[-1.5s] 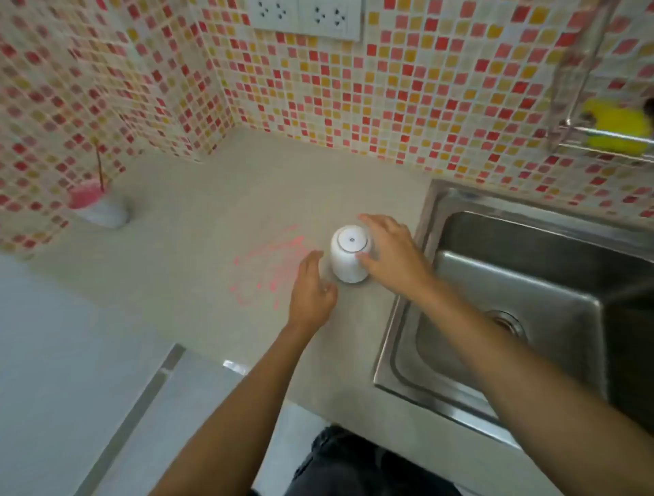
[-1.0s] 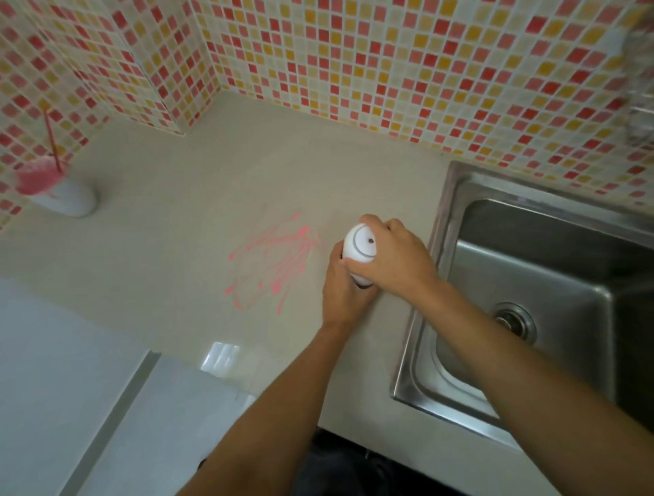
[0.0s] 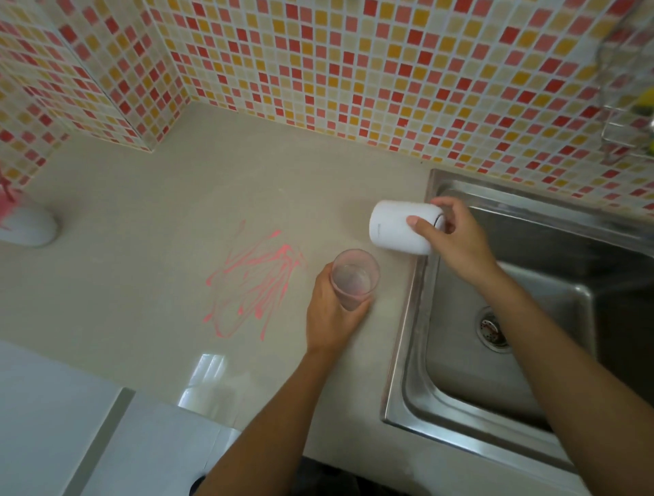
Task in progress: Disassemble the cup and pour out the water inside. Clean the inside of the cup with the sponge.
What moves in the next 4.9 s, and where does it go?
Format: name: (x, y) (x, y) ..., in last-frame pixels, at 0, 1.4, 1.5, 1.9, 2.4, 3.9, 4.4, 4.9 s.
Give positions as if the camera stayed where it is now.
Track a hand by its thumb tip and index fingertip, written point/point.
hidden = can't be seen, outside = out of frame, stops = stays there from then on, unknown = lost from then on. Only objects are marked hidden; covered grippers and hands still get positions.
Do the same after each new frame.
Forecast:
white cylindrical cup lid: (405, 227) (394, 248) stops
clear plastic cup: (355, 277) (462, 339) (503, 341) (583, 326) (565, 322) outside outside outside
left hand: (374, 297)/(338, 262) (479, 371)/(459, 312) (524, 376)/(502, 312) (598, 362)/(578, 302) (552, 345)/(563, 296) outside outside outside
right hand: (411, 220)/(431, 201) (515, 343)/(552, 317) (560, 355)/(604, 331) outside (637, 394)/outside outside outside outside

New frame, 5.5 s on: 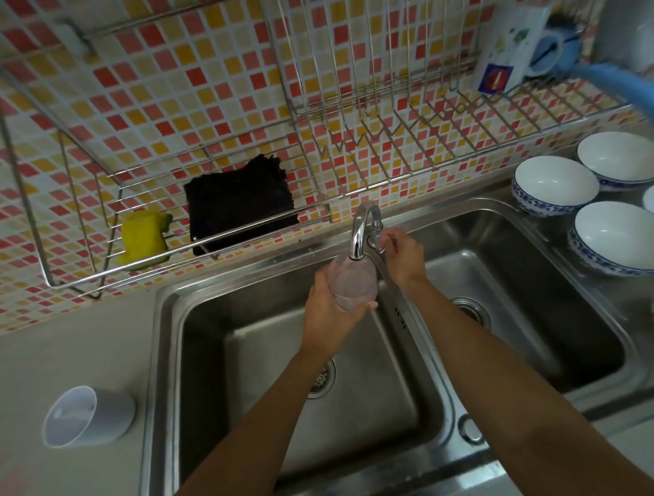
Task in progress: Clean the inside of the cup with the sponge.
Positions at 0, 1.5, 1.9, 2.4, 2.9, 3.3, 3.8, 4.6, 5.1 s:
clear plastic cup: (353, 282) (248, 348) (250, 361) (184, 355) (149, 344) (148, 342) (148, 339) (162, 334) (172, 343)
yellow sponge: (144, 238) (144, 238) (144, 238) (139, 247) (99, 251) (178, 335) (180, 366) (192, 341) (210, 325)
left hand: (376, 305)/(342, 260) (258, 378)/(272, 327) (254, 384)/(232, 344) (201, 368)/(156, 349) (153, 364)/(119, 328) (153, 362)/(120, 316) (153, 367)/(125, 319) (188, 370)/(145, 305) (181, 376)/(169, 309)
right hand: (387, 236)/(382, 238) (395, 324)/(401, 301) (364, 334)/(365, 307) (97, 232)/(105, 219) (82, 275)/(56, 255) (184, 354)/(156, 355) (160, 383)/(134, 375) (181, 365)/(166, 355) (230, 353)/(193, 350)

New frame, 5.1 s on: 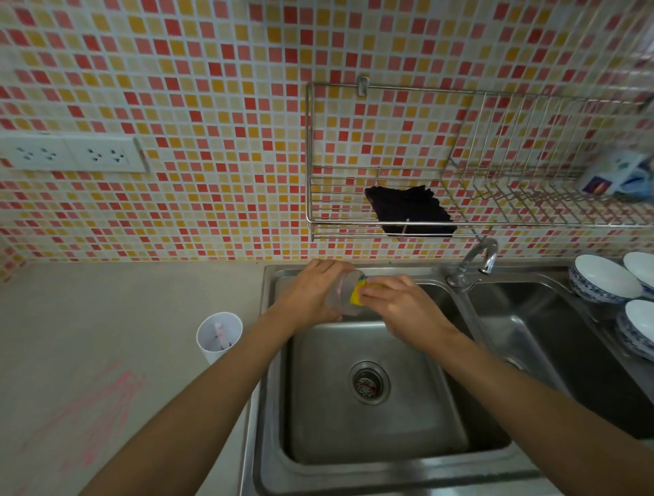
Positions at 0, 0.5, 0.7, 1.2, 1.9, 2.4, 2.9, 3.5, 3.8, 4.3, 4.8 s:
clear plastic cup: (346, 291) (349, 297) (346, 299) (343, 289) (346, 296) (356, 289) (356, 290) (357, 288) (360, 293) (354, 296) (352, 283)
yellow sponge: (358, 292) (357, 318) (355, 302) (353, 296) (351, 311) (362, 301) (361, 301) (361, 291) (366, 286) (366, 299) (360, 292)
left hand: (345, 318)/(352, 266) (348, 320)/(356, 272) (344, 324)/(356, 274) (357, 324)/(342, 266) (350, 322)/(359, 272) (361, 319)/(366, 262) (359, 320)/(365, 265) (356, 316)/(367, 267) (360, 316)/(374, 270) (354, 325)/(367, 270) (361, 314)/(348, 258)
right hand: (384, 313)/(360, 302) (363, 320)/(349, 311) (375, 319)/(355, 310) (371, 311)/(354, 301) (368, 320)/(349, 312) (372, 319)/(361, 308) (382, 316)/(359, 310) (376, 315)/(357, 305) (382, 320)/(362, 304) (382, 325)/(365, 310) (372, 305)/(356, 295)

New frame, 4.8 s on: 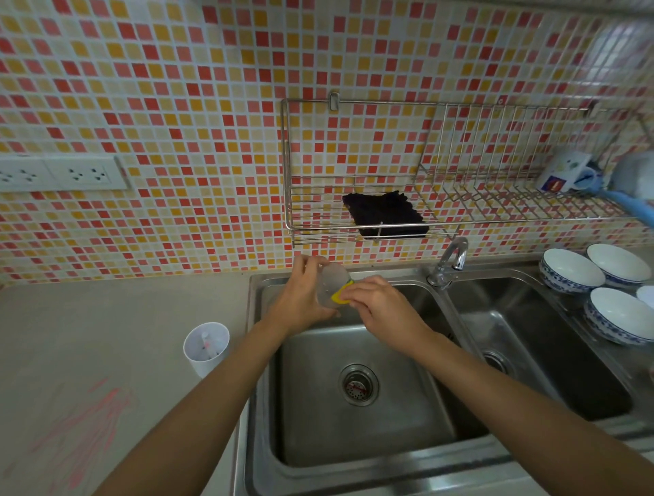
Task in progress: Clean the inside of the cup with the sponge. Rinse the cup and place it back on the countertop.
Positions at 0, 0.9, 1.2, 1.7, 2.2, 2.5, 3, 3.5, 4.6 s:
clear plastic cup: (333, 285) (335, 296) (335, 290) (330, 295) (328, 294) (318, 303) (324, 294) (321, 299) (430, 291)
yellow sponge: (342, 294) (345, 294) (348, 292) (338, 297) (337, 296) (340, 312) (354, 198) (331, 228) (333, 220)
left hand: (343, 314)/(328, 262) (335, 324)/(343, 272) (344, 322)/(338, 263) (333, 323)/(334, 270) (332, 322)/(333, 266) (320, 331)/(319, 276) (330, 320)/(321, 269) (333, 323)/(318, 276) (437, 312)/(427, 279)
right hand: (352, 305)/(337, 296) (373, 316)/(349, 303) (365, 312)/(351, 300) (360, 313)/(338, 304) (358, 315)/(337, 304) (352, 311)/(339, 303) (356, 190)/(350, 184) (326, 211)/(330, 221) (437, 309)/(428, 284)

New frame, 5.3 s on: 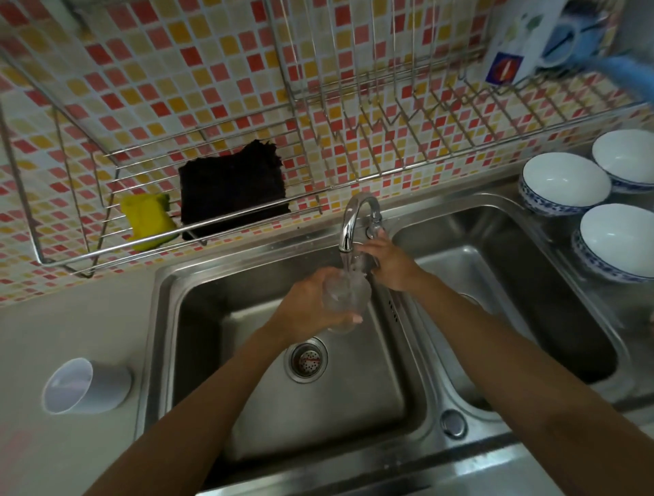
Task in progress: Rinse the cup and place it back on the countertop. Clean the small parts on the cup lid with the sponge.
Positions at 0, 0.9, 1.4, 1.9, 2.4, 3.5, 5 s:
clear plastic cup: (346, 297) (358, 303) (335, 295) (329, 299) (279, 392) (132, 455) outside
left hand: (363, 319)/(345, 274) (374, 329)/(356, 281) (353, 319)/(330, 276) (351, 321)/(321, 278) (287, 414)/(276, 364) (154, 467)/(118, 435) (50, 377)/(72, 367)
right hand: (371, 270)/(358, 249) (376, 270)/(358, 247) (380, 232)/(381, 234) (378, 239)/(379, 234) (349, 403)/(356, 371) (282, 439)/(276, 405) (52, 429)/(81, 361)

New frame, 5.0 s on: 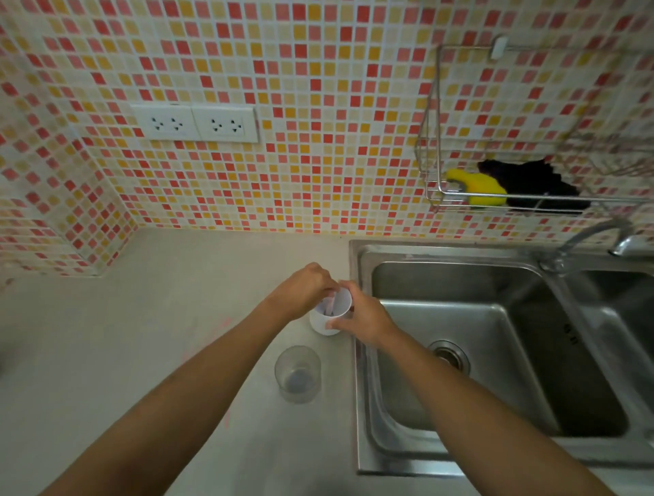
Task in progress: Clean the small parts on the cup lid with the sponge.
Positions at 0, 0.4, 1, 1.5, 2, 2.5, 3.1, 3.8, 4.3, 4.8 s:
yellow sponge: (478, 188) (478, 188) (478, 188) (466, 187) (525, 229) (517, 252) (503, 256) (542, 266) (557, 277) (559, 264)
small white stick: (330, 303) (326, 273) (437, 282) (458, 256) (473, 248) (497, 248) (498, 262) (524, 266) (542, 275) (556, 274)
left hand: (326, 286)/(333, 285) (320, 260)/(322, 255) (428, 274)/(429, 274) (447, 260)/(442, 258) (461, 253)/(461, 251) (492, 249)/(493, 247) (492, 263)/(498, 263) (517, 265)/(515, 262) (541, 278)/(548, 275) (556, 279)/(555, 275)
right hand: (322, 326)/(338, 283) (331, 328)/(345, 267) (488, 296)/(482, 277) (461, 183)/(456, 176) (520, 236)/(518, 202) (513, 263)/(517, 230) (506, 269)/(504, 249) (541, 277)/(542, 249) (552, 291)/(556, 263) (564, 278)/(561, 258)

